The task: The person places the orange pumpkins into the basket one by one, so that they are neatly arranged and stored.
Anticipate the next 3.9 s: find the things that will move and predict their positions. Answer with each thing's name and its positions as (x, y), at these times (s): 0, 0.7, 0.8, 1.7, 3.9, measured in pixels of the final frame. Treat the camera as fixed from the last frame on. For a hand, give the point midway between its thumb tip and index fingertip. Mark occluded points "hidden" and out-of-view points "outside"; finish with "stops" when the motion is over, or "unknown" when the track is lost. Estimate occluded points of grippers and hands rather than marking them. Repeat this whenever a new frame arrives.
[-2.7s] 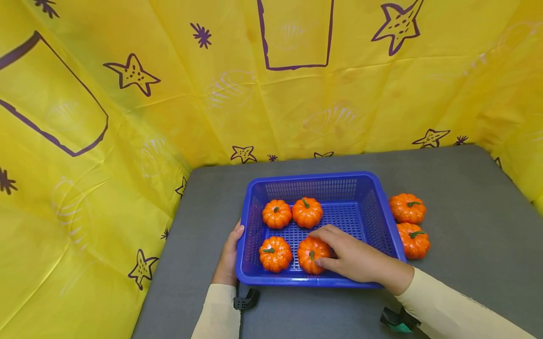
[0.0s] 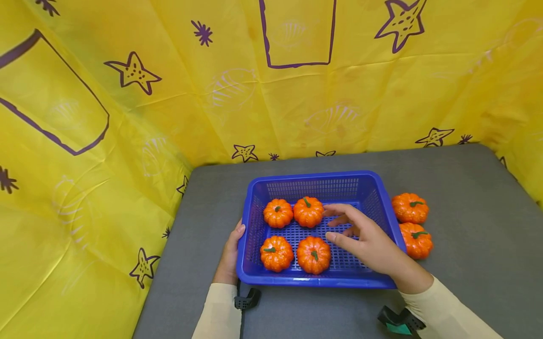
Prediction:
right hand: (324, 223) (334, 220) (335, 220) (367, 208) (407, 219)

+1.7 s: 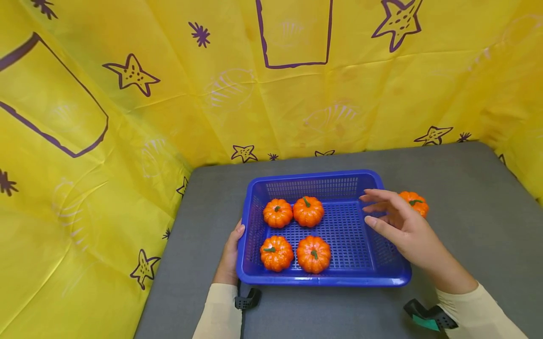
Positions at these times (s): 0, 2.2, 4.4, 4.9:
small orange pumpkin: (415, 239) (415, 239) (417, 236) (420, 227)
right hand: (366, 206) (407, 218) (415, 225) (421, 216)

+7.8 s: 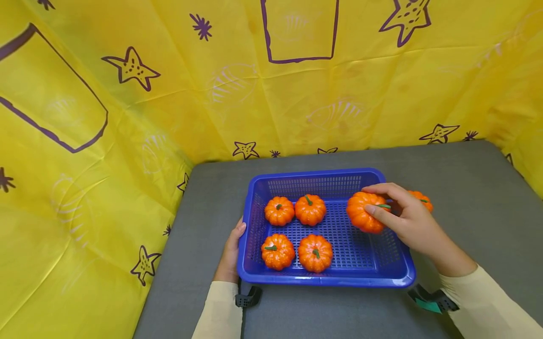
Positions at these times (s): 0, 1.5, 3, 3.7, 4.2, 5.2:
small orange pumpkin: (367, 212) (363, 205) (336, 196) (340, 202) (341, 205) (342, 208)
right hand: (365, 202) (358, 197) (330, 185) (331, 193) (331, 197) (330, 202)

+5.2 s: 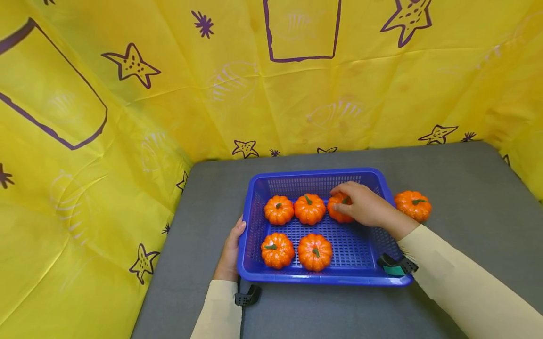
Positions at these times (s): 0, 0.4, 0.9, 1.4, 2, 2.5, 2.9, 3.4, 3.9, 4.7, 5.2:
right hand: (330, 202) (330, 197) (331, 190) (335, 184) (339, 179) (344, 175) (351, 171) (364, 169) (378, 169) (403, 172) (414, 177)

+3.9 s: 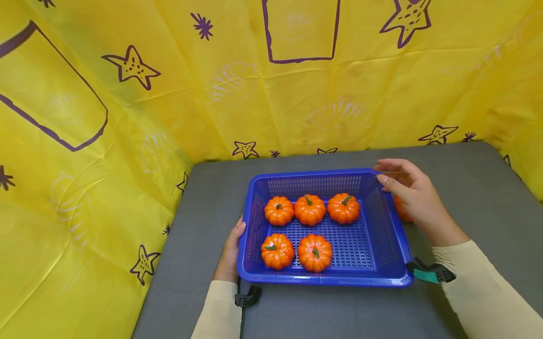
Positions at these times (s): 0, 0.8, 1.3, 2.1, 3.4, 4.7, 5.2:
small orange pumpkin: (403, 209) (403, 209) (403, 209) (413, 207) (414, 208) (419, 202) (418, 203)
right hand: (378, 170) (403, 173) (414, 177) (408, 195) (410, 197) (419, 190) (418, 190)

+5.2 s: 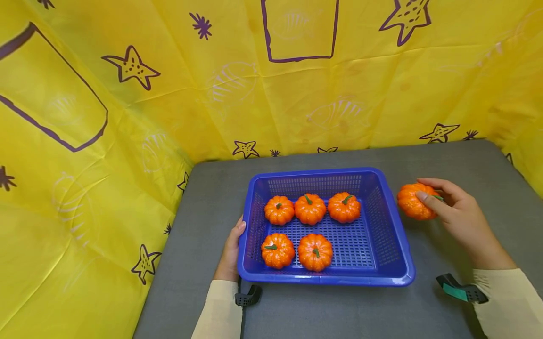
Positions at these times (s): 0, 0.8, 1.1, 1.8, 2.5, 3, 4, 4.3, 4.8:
small orange pumpkin: (417, 202) (416, 202) (411, 202) (397, 206) (378, 216) (361, 222) (350, 235) (348, 242) (348, 250)
right hand: (419, 189) (417, 190) (412, 190) (395, 194) (373, 206) (355, 215) (338, 228) (334, 236) (335, 245)

